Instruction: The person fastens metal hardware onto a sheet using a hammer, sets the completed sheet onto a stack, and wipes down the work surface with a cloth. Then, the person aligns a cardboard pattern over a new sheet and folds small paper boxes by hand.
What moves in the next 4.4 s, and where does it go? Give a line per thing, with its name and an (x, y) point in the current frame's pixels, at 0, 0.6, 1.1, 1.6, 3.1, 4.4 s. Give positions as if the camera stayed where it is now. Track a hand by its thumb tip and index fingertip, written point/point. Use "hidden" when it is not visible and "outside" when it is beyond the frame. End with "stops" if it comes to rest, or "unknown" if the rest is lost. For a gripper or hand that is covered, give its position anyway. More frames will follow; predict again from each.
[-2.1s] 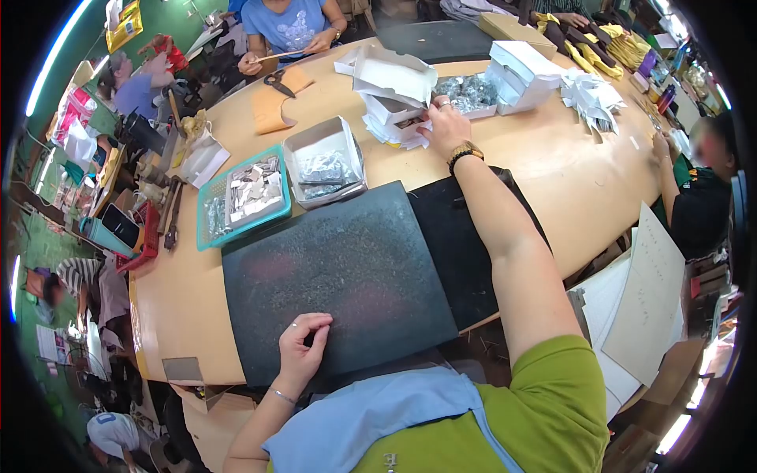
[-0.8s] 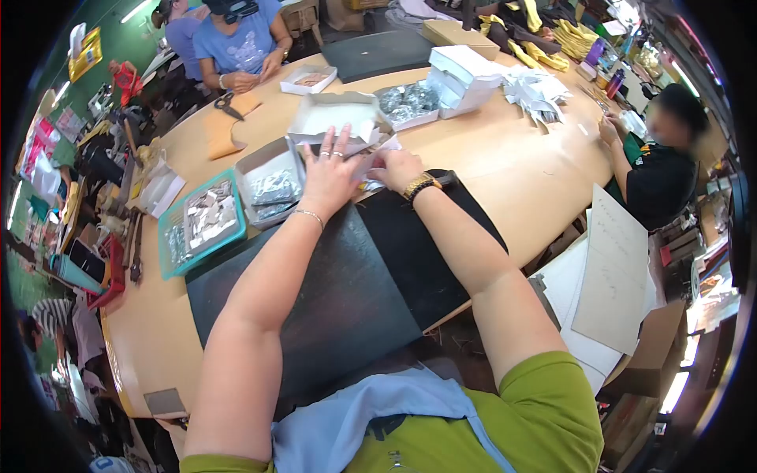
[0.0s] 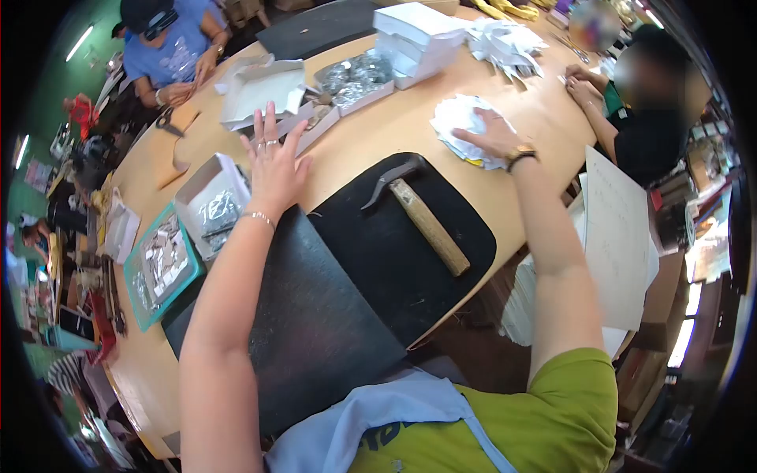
white cloth: (471, 128) (549, 133) (403, 119) (373, 134) (455, 166) (472, 237)
wooden-handled hammer: (420, 216) (420, 216) (420, 216) (406, 278) (356, 186) (354, 187)
left hand: (306, 160)/(306, 126) (281, 381)/(266, 358) (408, 285)/(438, 264) (396, 272)/(404, 256) (362, 224)/(384, 192) (229, 384)/(216, 368)
right hand: (458, 141)/(479, 113) (533, 141)/(543, 130) (395, 121)/(401, 111) (346, 136)/(353, 125) (448, 181)/(441, 156) (390, 257)/(389, 208)

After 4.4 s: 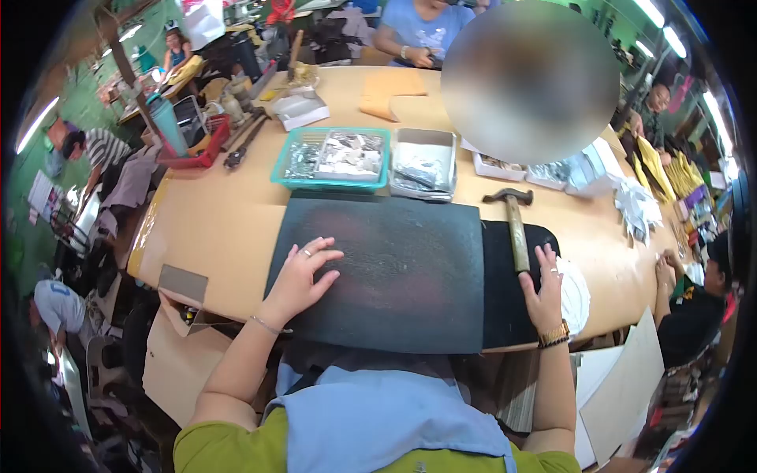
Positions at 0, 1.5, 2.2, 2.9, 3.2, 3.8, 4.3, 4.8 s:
white cloth: (572, 297) (244, 166) (240, 282) (249, 315) (277, 158) (258, 134) (259, 145) (259, 145)
wooden-handled hammer: (516, 226) (516, 226) (516, 226) (516, 226) (516, 226) (516, 226) (518, 224) (517, 208)
left hand: (334, 276)/(336, 256) (254, 179)/(250, 159) (224, 252)/(231, 255) (236, 299)/(230, 297) (238, 144)/(244, 149) (232, 126)/(246, 123) (305, 249)/(302, 228) (301, 264)/(297, 241)
right hand: (520, 279)/(538, 251) outside/(518, 460) (530, 311)/(535, 295) (528, 312)/(530, 300) (531, 313)/(528, 302) (529, 314)/(528, 305) (523, 272)/(530, 260) (517, 234)/(527, 234)

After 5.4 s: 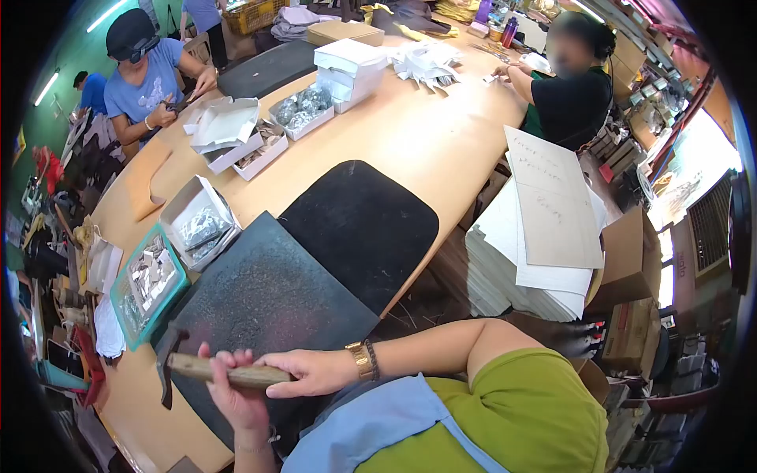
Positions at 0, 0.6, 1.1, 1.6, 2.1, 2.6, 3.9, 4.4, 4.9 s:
wooden-handled hammer: (219, 371) (152, 416) (161, 424) stops
dark gray cutting board: (260, 319) (260, 319) (259, 329) (261, 332) (310, 290) (376, 208) (396, 171) (407, 168) (407, 168)
left hand: (209, 363)/(204, 341) (159, 415)/(142, 410) (172, 394)/(161, 377) (159, 411)/(153, 390) (188, 374)/(203, 355) (263, 256)/(259, 251) (366, 242)/(325, 213) (413, 332)/(411, 319) (284, 324)/(289, 329)
right hand: (273, 391)/(258, 373) (370, 334)/(365, 297) (366, 338)/(364, 296) (367, 334)/(368, 293) (428, 217)/(420, 203) (485, 133)/(480, 136) (391, 258)/(381, 236) (395, 256)/(390, 229) (500, 203)/(522, 188)

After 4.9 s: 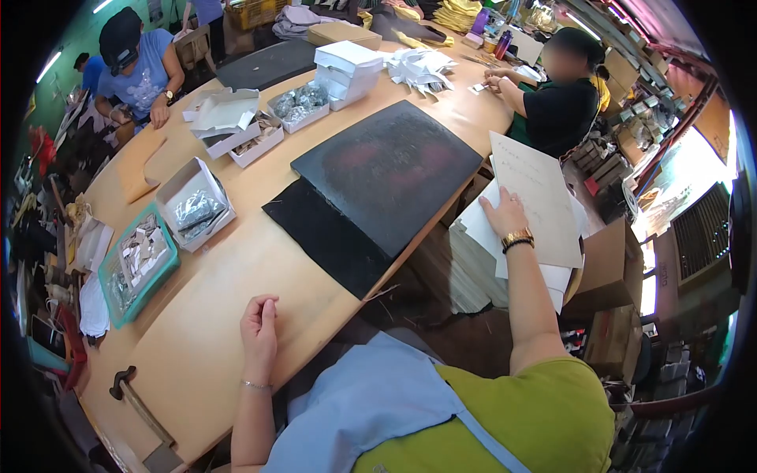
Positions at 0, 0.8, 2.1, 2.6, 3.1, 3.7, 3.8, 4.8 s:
cardboard pattern with handwriting: (536, 201) (525, 208) (326, 237) (321, 243) (322, 247) (311, 252) (311, 256) (330, 253)
stack of white sheets: (497, 231) (497, 231) (531, 218) (527, 218) (523, 219) (522, 212) (518, 214) (531, 217)
left hand: (271, 303)/(276, 308) (271, 305)/(277, 301) (264, 308)/(254, 286) (261, 310)/(252, 288) (262, 311)/(253, 289) (268, 311)/(259, 291) (269, 310)/(260, 290) (143, 385)/(124, 380)
right hand: (482, 201)/(503, 188) (477, 194)/(499, 187) (500, 214)/(520, 198) unknown

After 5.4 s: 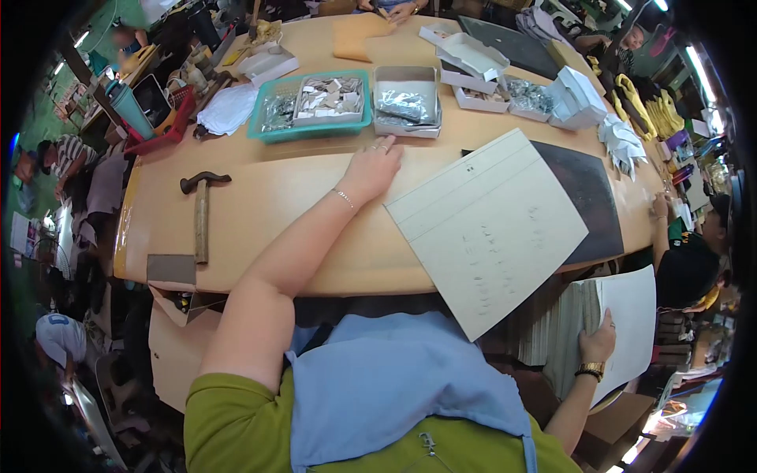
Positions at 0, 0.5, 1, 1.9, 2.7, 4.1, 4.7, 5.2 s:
wooden-handled hammer: (202, 215) (202, 215) (202, 215) (202, 215) (202, 215) (217, 82) (548, 205) (615, 196)
stack of white sheets: (619, 329) (619, 326) (618, 327) (614, 298) (623, 319) (620, 315) (640, 315) (640, 315)
left hand: (396, 166)/(399, 150) (386, 157)/(387, 150) (380, 154)/(381, 144) (330, 171)/(328, 160) (256, 168)/(235, 158) (218, 91)/(215, 102) (521, 232)/(519, 227) (427, 268)/(419, 258)
right hand: (586, 334)/(611, 309) (585, 334)/(611, 309) (585, 334)/(612, 309) (582, 325)/(605, 305) (584, 335)/(611, 307) (592, 334)/(612, 308) (564, 241)/(561, 218) (604, 193)/(613, 195)

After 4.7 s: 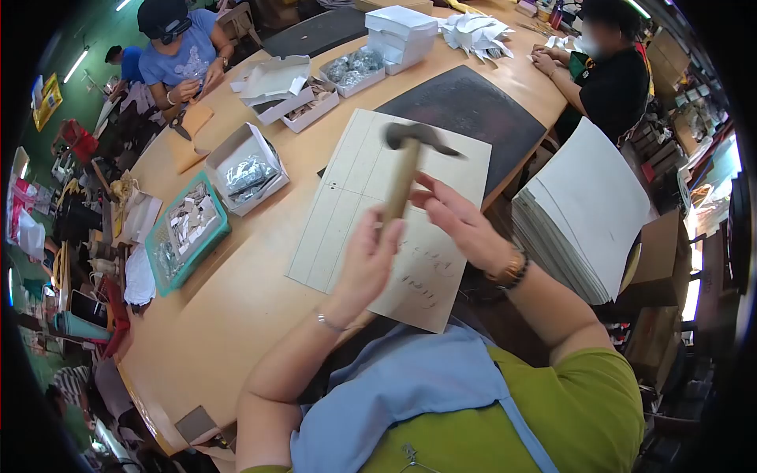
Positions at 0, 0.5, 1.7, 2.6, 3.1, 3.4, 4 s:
wooden-handled hammer: (403, 177) (494, 89) (494, 115) stops
cardboard pattern with handwriting: (390, 216) (390, 216) (362, 184) (315, 156) stops
stack of white sheets: (588, 199) (588, 199) (591, 201) (604, 218) (599, 226) (564, 235) (549, 270)
left hand: (394, 225)/(394, 216) (335, 317)/(337, 302) (315, 260)/(314, 240) (471, 245)/(465, 237) (518, 235)/(516, 239) (522, 237)/(514, 232) (524, 249)/(511, 218)
right hand: (439, 203)/(431, 174) (481, 96)/(492, 90) (573, 235)/(578, 202) (554, 248)/(556, 215) (526, 283)/(535, 246) (587, 293)/(560, 312) (593, 204)/(582, 193)

